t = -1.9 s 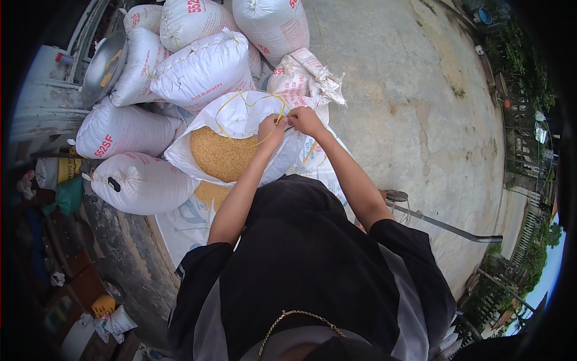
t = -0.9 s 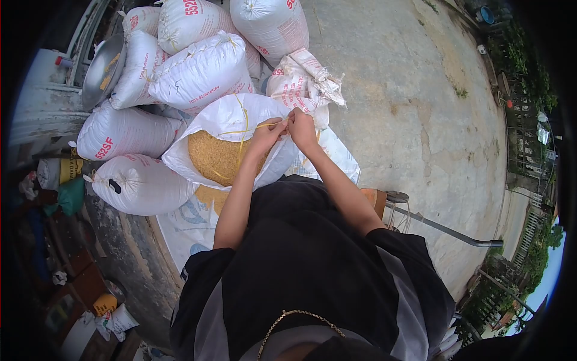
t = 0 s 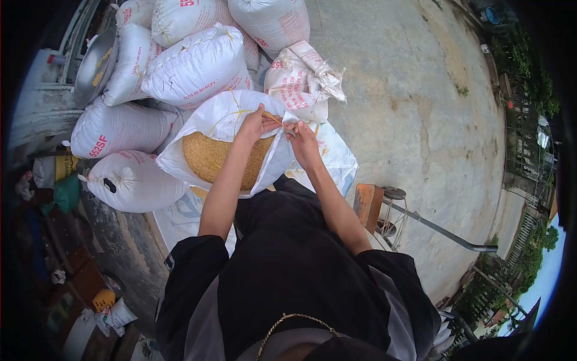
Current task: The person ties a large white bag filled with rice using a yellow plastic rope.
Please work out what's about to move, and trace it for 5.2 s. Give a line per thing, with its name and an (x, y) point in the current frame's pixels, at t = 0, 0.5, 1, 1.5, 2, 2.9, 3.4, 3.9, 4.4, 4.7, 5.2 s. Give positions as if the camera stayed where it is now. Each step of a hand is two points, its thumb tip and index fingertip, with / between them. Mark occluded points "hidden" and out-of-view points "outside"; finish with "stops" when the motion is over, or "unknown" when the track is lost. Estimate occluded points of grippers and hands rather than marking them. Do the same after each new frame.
yellow plastic rope: (270, 116) (272, 128) (279, 130) (272, 124) (296, 124) (279, 125) (278, 122) (281, 129) (288, 123) stops
left hand: (261, 103)/(274, 115) (279, 98)/(270, 112) (279, 110)/(274, 116) (253, 97)/(266, 110) (296, 124)/(299, 120) (287, 85)/(278, 96) (280, 86)/(276, 99) (281, 116)/(279, 115) (287, 118)/(285, 120) (287, 110)/(290, 111) (283, 114)/(284, 113)
right hand: (301, 121)/(296, 131) (292, 134)/(291, 148) (320, 143)/(312, 154) (305, 134)/(298, 141) (289, 144)/(286, 151) (292, 145)/(291, 154) (312, 152)/(308, 157) (289, 153)/(288, 144) (297, 130)/(287, 134) (305, 133)/(296, 137) (315, 149)/(307, 154)

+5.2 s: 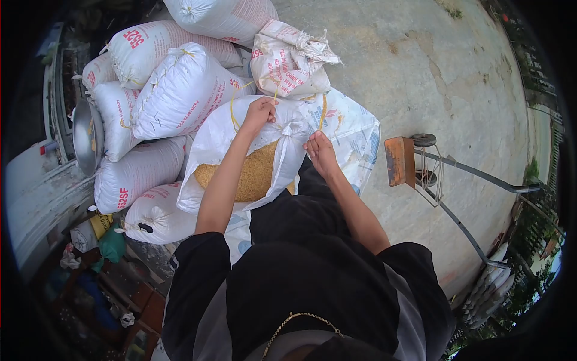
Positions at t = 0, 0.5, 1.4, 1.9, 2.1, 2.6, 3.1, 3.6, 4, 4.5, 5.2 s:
yellow plastic rope: (279, 113) (270, 112) (256, 111) (262, 102) (264, 111) (265, 105) (269, 111) (266, 110) (266, 114) (265, 109) (272, 103)
left hand: (273, 106)/(274, 104) (303, 115)/(298, 105) (314, 138)/(311, 136) (317, 138)/(311, 138) (316, 144)/(312, 135) (277, 119)/(274, 116) (270, 111)/(270, 116) (275, 118)/(267, 124) (261, 118)/(261, 121) (264, 107)/(262, 109) (279, 120)/(277, 121)
right hand: (318, 131)/(311, 139) (321, 134)/(314, 138) (264, 126)/(272, 131) (258, 140)/(264, 142) (261, 128)/(266, 132) (269, 91)/(267, 101) (270, 107)/(273, 106) (277, 111)/(277, 113) (279, 113)/(280, 115) (280, 120)/(279, 119) (276, 116)/(275, 116)

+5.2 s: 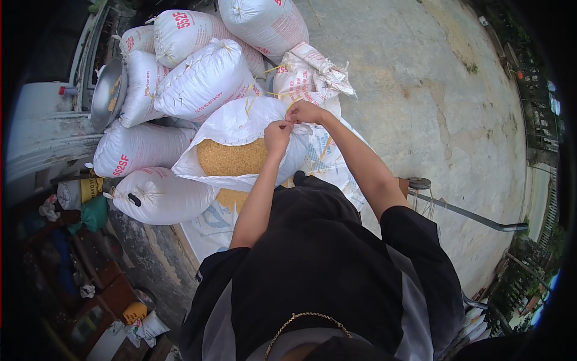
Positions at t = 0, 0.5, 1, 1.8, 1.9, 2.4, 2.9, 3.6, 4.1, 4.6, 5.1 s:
yellow plastic rope: (288, 108) (295, 110) (291, 118) (287, 123) (283, 124) (289, 123) (273, 110) (267, 97) (284, 115) stops
left hand: (291, 125)/(288, 126) (292, 119)/(288, 120) (289, 125)/(285, 127) (281, 142)/(282, 143) (275, 136)/(278, 136) (267, 128)/(269, 131) (265, 120)/(269, 122) (265, 115)/(268, 119) (278, 102)/(279, 105) (282, 107)/(281, 104) (290, 125)/(289, 125)
right hand: (289, 121)/(288, 121) (291, 119)/(289, 119) (290, 119)/(288, 120) (282, 108)/(283, 111) (275, 112)/(276, 114) (290, 105)/(290, 106) (272, 100)/(273, 102) (281, 99)/(283, 97) (290, 126)/(291, 119) (289, 126)/(290, 122) (286, 114)/(287, 114)

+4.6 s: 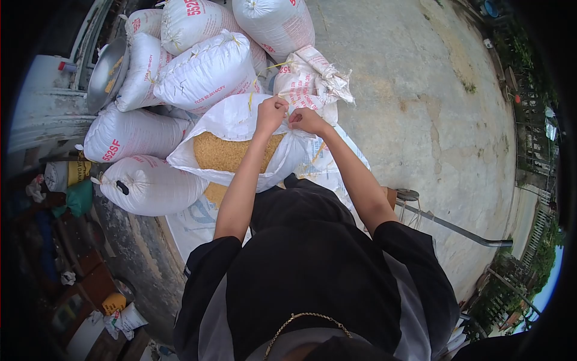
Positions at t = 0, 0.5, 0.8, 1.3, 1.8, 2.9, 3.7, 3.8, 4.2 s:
yellow plastic rope: (288, 116) (289, 119) (296, 119) (295, 119) (294, 119) (294, 119) (293, 114) (293, 111) (286, 102)
left hand: (287, 107)/(286, 105) (292, 126)/(291, 126) (292, 123)/(291, 126) (295, 124)/(291, 127) (294, 125)/(290, 126) (292, 127)/(289, 129) (290, 136)/(287, 134) (291, 134)/(288, 130) (292, 135)/(291, 131)
right hand: (290, 127)/(292, 123) (289, 115)/(290, 115) (296, 117)/(299, 118) (298, 122)/(301, 122) (298, 122)/(297, 123) (291, 116)/(294, 122) (291, 100)/(288, 103) (289, 100)/(287, 103) (284, 95)/(282, 98)

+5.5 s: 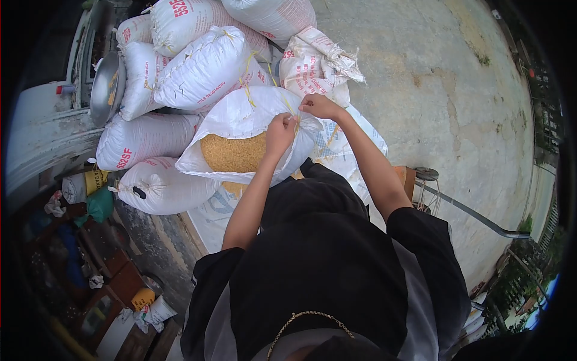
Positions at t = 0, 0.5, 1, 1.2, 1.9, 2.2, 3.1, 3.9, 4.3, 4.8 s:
left hand: (296, 120)/(291, 118) (297, 111)/(292, 115) (298, 118)/(294, 120) (303, 129)/(296, 131) (299, 129)/(296, 128) (303, 131)/(299, 131) (295, 126)/(289, 124) (294, 123)/(289, 125) (296, 124)/(291, 123) (304, 124)/(301, 124)
right hand: (298, 106)/(302, 106) (299, 117)/(303, 115) (314, 103)/(315, 103) (316, 102)/(317, 102) (297, 115)/(301, 112) (302, 114)/(306, 113) (320, 125)/(323, 125) (312, 119)/(312, 126) (315, 120)/(314, 124) (316, 116)/(315, 120)

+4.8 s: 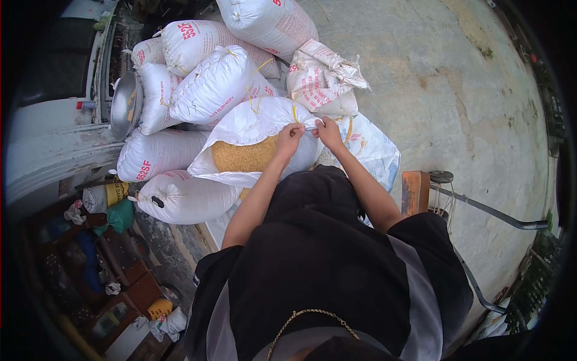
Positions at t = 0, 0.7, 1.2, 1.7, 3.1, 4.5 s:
yellow plastic rope: (296, 116) (296, 118) (294, 116) (297, 114) (295, 129) (299, 126)
left hand: (305, 129)/(303, 130) (303, 132)/(299, 133) (298, 126)/(296, 126) (304, 126)/(297, 122) (287, 132)/(289, 132) (298, 134)/(301, 138)
right hand: (316, 121)/(316, 125) (316, 119)/(314, 124) (318, 122)/(316, 128) (318, 121)/(315, 125) (305, 123)/(307, 120) (304, 128)/(303, 126)

